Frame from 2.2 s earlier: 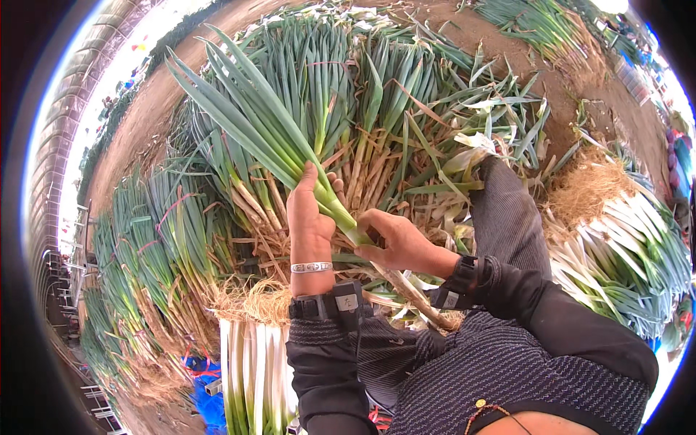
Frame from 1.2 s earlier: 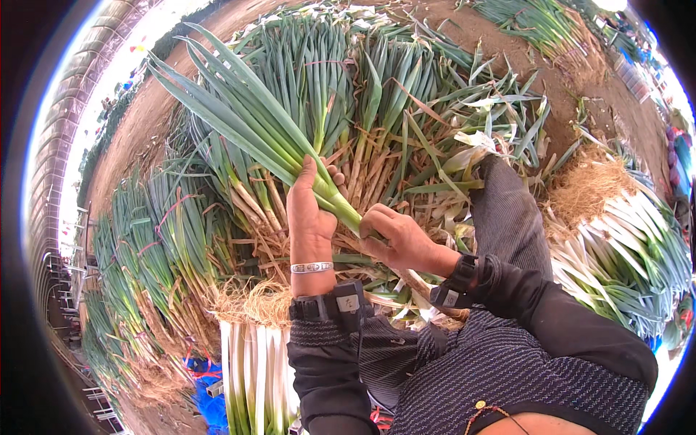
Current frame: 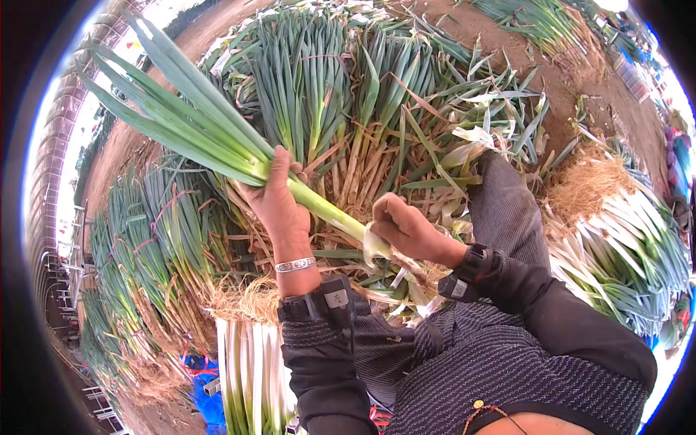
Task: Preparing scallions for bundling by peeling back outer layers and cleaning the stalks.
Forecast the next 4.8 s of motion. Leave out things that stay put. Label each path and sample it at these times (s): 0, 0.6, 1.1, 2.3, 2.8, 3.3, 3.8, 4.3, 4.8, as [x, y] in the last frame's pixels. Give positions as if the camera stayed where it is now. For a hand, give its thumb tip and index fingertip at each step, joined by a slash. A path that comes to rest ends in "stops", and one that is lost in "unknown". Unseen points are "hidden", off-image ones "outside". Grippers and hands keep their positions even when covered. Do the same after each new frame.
long scallion with fanned green leaves: [277, 179] [238, 211] [208, 225] [224, 218] [284, 196] [272, 207] [243, 221] [242, 226] [240, 227]
left hand: [284, 151]/[261, 150] [218, 172]/[221, 177] [174, 199]/[172, 211] [187, 198]/[188, 204] [259, 169]/[256, 177] [246, 173]/[253, 185] [183, 202]/[205, 215] [186, 206]/[207, 216] [191, 203]/[215, 218]
right hand: [375, 229]/[379, 222] [449, 250]/[449, 246] [383, 222]/[380, 203] [375, 216]/[379, 208] [316, 192]/[305, 157] [323, 211]/[315, 176] [380, 222]/[376, 200] [354, 210]/[354, 211] [349, 221]/[350, 220]

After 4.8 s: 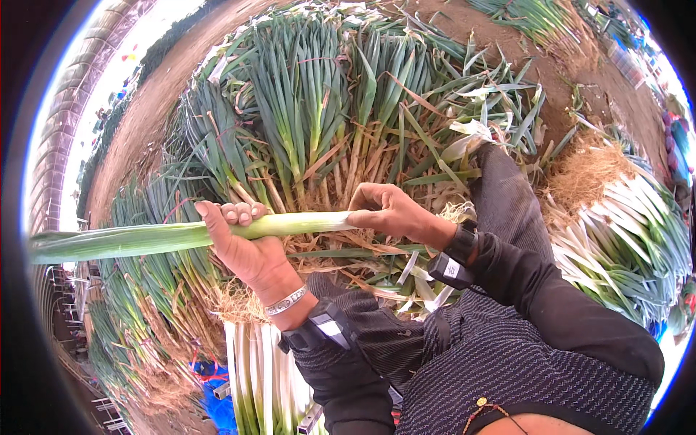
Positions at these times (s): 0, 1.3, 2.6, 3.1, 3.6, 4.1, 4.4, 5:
long scallion with fanned green leaves: [245, 228] [249, 232] [251, 235] [251, 230] [276, 215] [264, 221] [271, 215] [265, 225]
left hand: [196, 206]/[220, 220] [199, 210]/[219, 220] [173, 234]/[193, 229] [170, 230]/[191, 231] [197, 205]/[220, 216] [210, 203]/[227, 214] [211, 196]/[229, 207] [207, 202]/[224, 212]
right hand: [352, 218]/[353, 217] [388, 204]/[386, 191] [415, 176]/[411, 188] [460, 164]/[465, 161] [330, 203]/[319, 165] [403, 182]/[405, 172] [400, 200]/[400, 179] [395, 206]/[385, 204]

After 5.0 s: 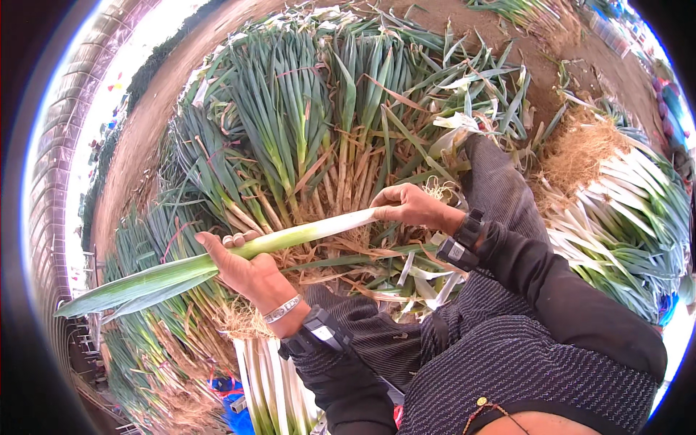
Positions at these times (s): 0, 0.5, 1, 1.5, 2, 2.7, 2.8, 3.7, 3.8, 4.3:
long scallion with fanned green leaves: [256, 247] [253, 251] [276, 240] [251, 254] [246, 254] [246, 256] stops
left hand: [198, 233]/[215, 240] [197, 237]/[212, 244] [224, 222]/[238, 223] [186, 249]/[203, 245] [188, 250]/[204, 230] [193, 247]/[210, 229] [197, 240]/[214, 225] [177, 254]/[196, 247] stops
right hand: [382, 212]/[373, 210] [382, 213]/[369, 209] [328, 219]/[316, 201] [397, 218]/[390, 197] [366, 234]/[356, 230] [340, 237]/[345, 237] [328, 219]/[328, 233] [414, 191]/[411, 189] [402, 200]/[396, 196] [391, 222]/[380, 213]

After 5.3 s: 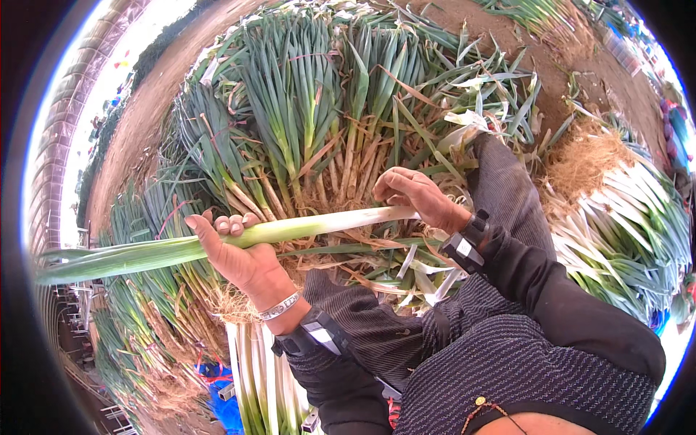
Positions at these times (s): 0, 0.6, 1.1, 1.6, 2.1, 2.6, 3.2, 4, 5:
long scallion with fanned green leaves: [245, 236] [247, 234] [246, 235] [250, 233] [248, 235] [256, 223] [295, 187] [643, 185] hidden
bunch of unpeeled scallions: [368, 111] [368, 111] [368, 111] [368, 111] [368, 111] [368, 111] [368, 111] [368, 111] [365, 129]
left hand: [185, 221]/[206, 214] [189, 216]/[210, 212] [190, 215]/[211, 211] [194, 213]/[213, 206] [194, 210]/[213, 208] [211, 192]/[224, 199] [307, 156]/[295, 155] [343, 166]/[328, 149] [307, 182]/[305, 178]
right hand: [381, 191]/[379, 198] [395, 219]/[383, 214] [396, 225]/[382, 218] [396, 223]/[381, 221] [394, 234]/[371, 214] [382, 227]/[377, 205] [361, 247]/[356, 223] [650, 178]/[653, 181] [366, 209]/[366, 202]

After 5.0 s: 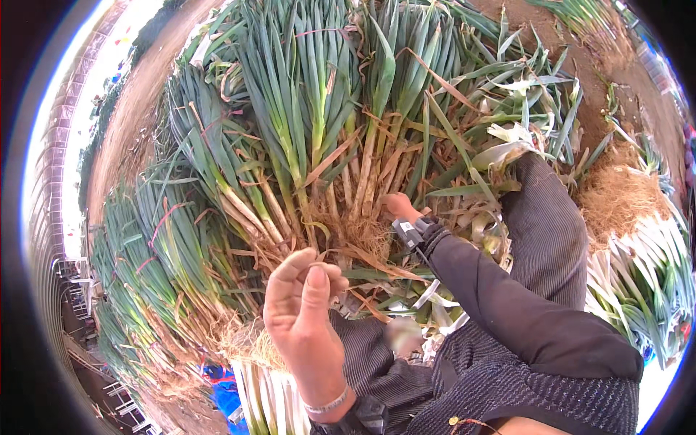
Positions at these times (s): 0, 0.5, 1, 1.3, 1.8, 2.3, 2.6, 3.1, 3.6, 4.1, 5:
bunch of unpeeled scallions: [389, 114] [396, 94] [388, 101] [390, 97] [437, 111] [437, 106] [433, 113] stops
scallion with bent outer leaves: hidden hidden hidden hidden hidden [450, 113] [431, 119] [299, 237] [274, 230] [267, 264] [198, 291]
left hand: [319, 266]/[316, 250] [344, 271]/[339, 251] [328, 286]/[325, 265] [323, 283]/[319, 264] [301, 268]/[301, 253] [317, 261]/[309, 245] [327, 245]/[320, 229] [262, 221]/[279, 199] [249, 233]/[252, 206] [218, 240]/[233, 214] [150, 292]/[167, 260]
right hand: [384, 209]/[385, 200] [373, 178]/[373, 177] [371, 162]/[357, 164] [375, 149]/[349, 150] [456, 210]/[445, 206] [438, 204]/[451, 192] [411, 205]/[415, 194] [447, 370]/[425, 343] [337, 270]/[323, 245] [343, 306]/[333, 289] [491, 277]/[486, 264]

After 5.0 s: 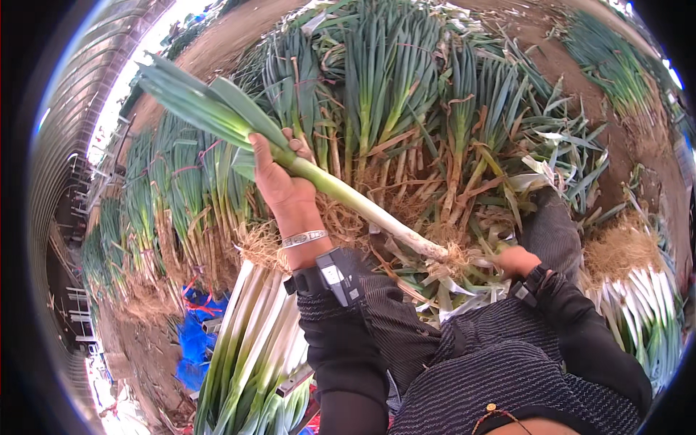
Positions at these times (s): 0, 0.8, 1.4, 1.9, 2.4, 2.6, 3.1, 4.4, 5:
scallion with bent outer leaves: [285, 160] [340, 140] [392, 143] [412, 154] [414, 165] [416, 171] [405, 166] [388, 156] [320, 154]
left hand: [249, 136]/[273, 129] [343, 109]/[344, 111] [389, 136]/[391, 130] [413, 147]/[407, 140] [429, 157]/[408, 138] [426, 159]/[404, 142] [422, 143]/[414, 147] [395, 123]/[379, 116] [308, 109]/[306, 118]
right hand: [492, 273]/[489, 263] [396, 180]/[398, 154] [408, 174]/[407, 154] [425, 187]/[426, 170] [441, 226]/[436, 203] [472, 238]/[466, 219] [492, 195]/[478, 184] [430, 252]/[437, 246] [467, 251]/[474, 243]

